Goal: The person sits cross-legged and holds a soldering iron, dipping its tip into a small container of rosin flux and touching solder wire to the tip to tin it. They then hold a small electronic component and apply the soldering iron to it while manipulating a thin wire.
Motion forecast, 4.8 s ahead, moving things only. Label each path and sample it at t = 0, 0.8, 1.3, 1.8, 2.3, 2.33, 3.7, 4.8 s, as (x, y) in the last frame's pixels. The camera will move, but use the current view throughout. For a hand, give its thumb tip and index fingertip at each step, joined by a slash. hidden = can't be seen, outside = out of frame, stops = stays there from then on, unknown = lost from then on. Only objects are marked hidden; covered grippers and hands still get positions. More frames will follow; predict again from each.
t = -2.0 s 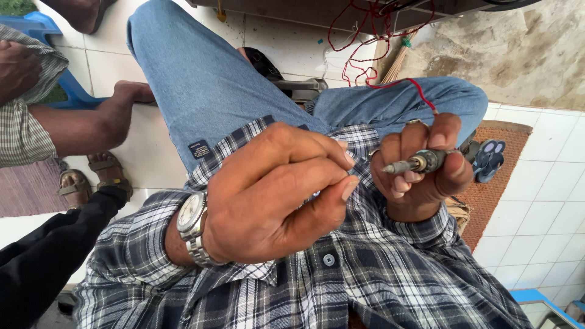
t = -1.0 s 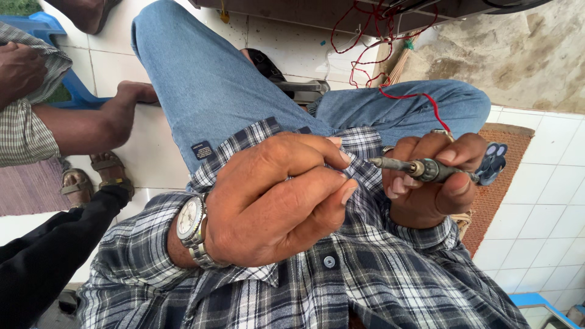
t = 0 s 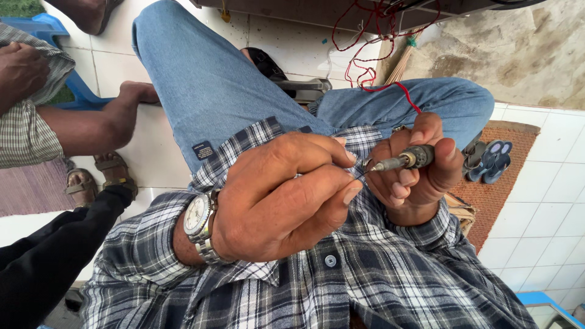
soldering iron with red cord: (419, 156) (423, 173) (444, 137) (422, 98) (409, 109) (406, 114) (339, 7) (371, 64)
short thin red and black wires: (360, 176) (350, 163) (352, 163) (357, 179) (340, 177) (340, 177) hidden hidden
left hand: (357, 189)/(347, 176) (356, 179)/(344, 167) (354, 180)/(342, 168) (348, 186)/(345, 178) (338, 187)/(331, 173) (337, 186)/(329, 172) (259, 98)/(258, 105) (262, 86)/(261, 93)
right hand: (457, 144)/(421, 147) (451, 192)/(449, 165) (475, 178)/(468, 147) (373, 179)/(421, 155) (479, 168)/(437, 130) (485, 170)/(436, 127) outside (399, 59)/(391, 53)

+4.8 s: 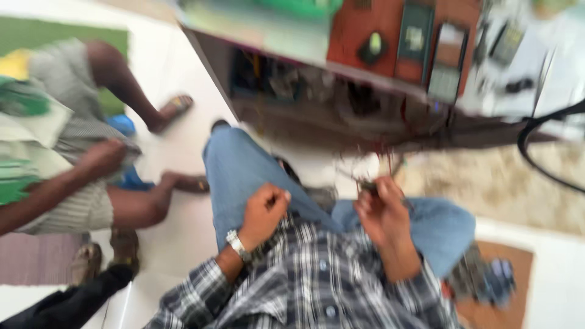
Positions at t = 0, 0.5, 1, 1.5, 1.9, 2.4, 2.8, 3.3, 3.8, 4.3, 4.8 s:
soldering iron with red cord: (367, 186) (424, 224) (437, 234) (422, 247) (419, 251) (423, 251) (433, 265) (437, 297) (426, 294) (427, 296) (437, 295)
short thin red and black wires: hidden hidden hidden (392, 267) (393, 266) (393, 265) (382, 261) (366, 260) stops
left hand: (291, 192)/(289, 197) (319, 205)/(314, 207) (364, 264)/(359, 259) (389, 273)/(384, 266) (393, 273)/(386, 263) (391, 274)/(384, 264) (381, 267)/(374, 261) (371, 258)/(368, 262) (371, 264)/(371, 267) (373, 263)/(372, 266) (377, 268)/(370, 264)
right hand: (386, 185)/(381, 181) (444, 232)/(436, 219) (459, 238)/(444, 230) (441, 249)/(425, 241) (441, 253)/(424, 241) (443, 253)/(426, 244) (460, 284)/(451, 264) (432, 316)/(459, 296) (422, 317)/(445, 294) (422, 320)/(444, 297) (443, 312)/(462, 290)

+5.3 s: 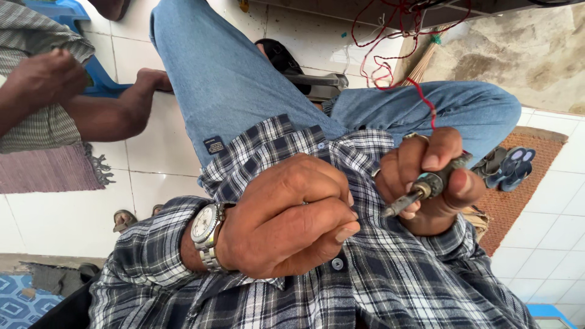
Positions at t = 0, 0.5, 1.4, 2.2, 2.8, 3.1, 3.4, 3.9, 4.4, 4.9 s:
soldering iron with red cord: (431, 184) (424, 182) (442, 176) (459, 192) (459, 188) (462, 175) (463, 177) (468, 180) (450, 145) (432, 70)
left hand: (358, 230)/(350, 213) (364, 231)/(353, 214) (362, 224)/(353, 217) (369, 235)/(357, 215) (373, 238)/(361, 217) (374, 232)/(359, 215) (373, 234)/(360, 216) (374, 233)/(360, 217) (326, 186)/(320, 176) (290, 71)/(281, 61)
right hand: (466, 180)/(437, 170) (458, 172)/(431, 169) (482, 183)/(457, 164) (381, 213)/(434, 222) (377, 215)/(438, 223) (391, 213)/(443, 214) (379, 216)/(442, 217) (383, 215)/(447, 218) (488, 205)/(461, 168) (444, 107)/(452, 76)

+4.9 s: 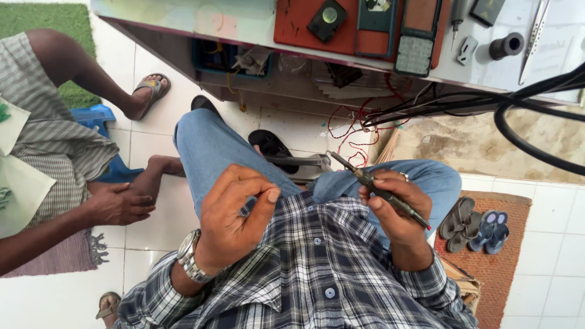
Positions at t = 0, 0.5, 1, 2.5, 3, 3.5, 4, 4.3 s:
soldering iron with red cord: (366, 179) (361, 28) outside (349, 149) (364, 181) (375, 177) (359, 195) (328, 199)
small black phone speaker module: (327, 20) (327, 20) (327, 20) (320, 170) (326, 191) (337, 189) (328, 203) (304, 204)
left hand: (274, 192)/(269, 187) (264, 164)/(260, 160) (251, 150)/(247, 149) (284, 187)/(295, 187) (320, 211)/(326, 204) (344, 207)/(348, 203) (331, 225)/(334, 220) (301, 223)/(303, 218)
right hand: (376, 202)/(378, 183) (349, 68)/(353, 39) (327, 10)/outside (312, 201)/(335, 168) (330, 229)/(351, 201) (345, 226)/(365, 195) (331, 241)/(349, 211) (308, 245)/(319, 217)

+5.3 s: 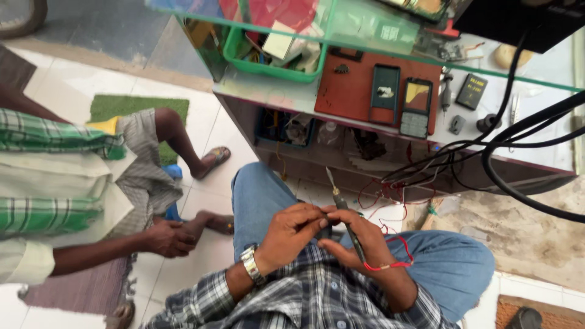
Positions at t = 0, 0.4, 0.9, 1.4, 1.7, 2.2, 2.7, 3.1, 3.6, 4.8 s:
soldering iron with red cord: (340, 202) (374, 215) (368, 214) (362, 180) (372, 177) (395, 147) (398, 134) (399, 122) (406, 112) (382, 89)
small black phone speaker module: (324, 228) (319, 246) (305, 220) (302, 206) (311, 210) (338, 106) (347, 97) (354, 91) (362, 84) (362, 84)
left hand: (323, 223)/(326, 219) (317, 242)/(317, 237) (306, 215)/(307, 211) (297, 202)/(296, 200) (308, 205)/(308, 202) (336, 103)/(336, 94) (362, 81)/(366, 71) (356, 86)/(361, 73) (335, 91)/(332, 86) (288, 159)/(286, 153)
right hand: (323, 245)/(332, 214) (395, 242)/(373, 221) (362, 230)/(363, 221) (381, 209)/(368, 185) (368, 200)/(363, 191) (371, 172)/(381, 161) (373, 156)/(383, 144) (371, 139)/(381, 128) (374, 134)/(387, 122) (367, 93)/(372, 85)

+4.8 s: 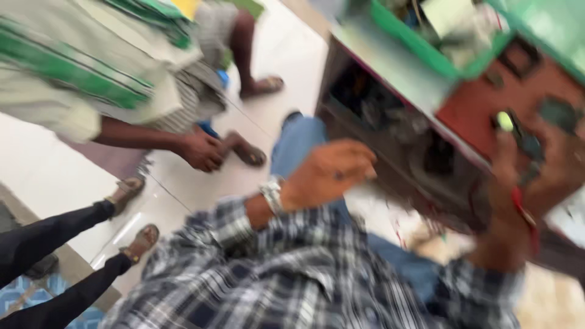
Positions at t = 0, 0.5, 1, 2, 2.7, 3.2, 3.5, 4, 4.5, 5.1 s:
soldering iron with red cord: (532, 148) (558, 167) (538, 124) (512, 127) (515, 121) (510, 124) (521, 126) (523, 152) (529, 138) (524, 131)
small black phone speaker module: (505, 123) (505, 123) (505, 123) (505, 123) (505, 123) (505, 123) (505, 123) (510, 121) (516, 118) (503, 109)
left hand: (371, 176)/(371, 168) (397, 157)/(399, 151) (447, 122)/(451, 108) (446, 131)/(456, 114) (438, 130)/(452, 119) (443, 137)/(453, 119) (441, 136)/(456, 119) (446, 128)/(455, 116) (449, 125)/(454, 115) (453, 122)/(462, 111)
right hand: (507, 140)/(523, 136) (564, 176)/(573, 158) (510, 131)/(519, 124) (484, 135)/(488, 128) (492, 137)/(490, 123) (480, 136)/(482, 126) (490, 136)/(494, 127) (503, 131)/(514, 123) (505, 131)/(525, 118) (493, 117)/(521, 110)

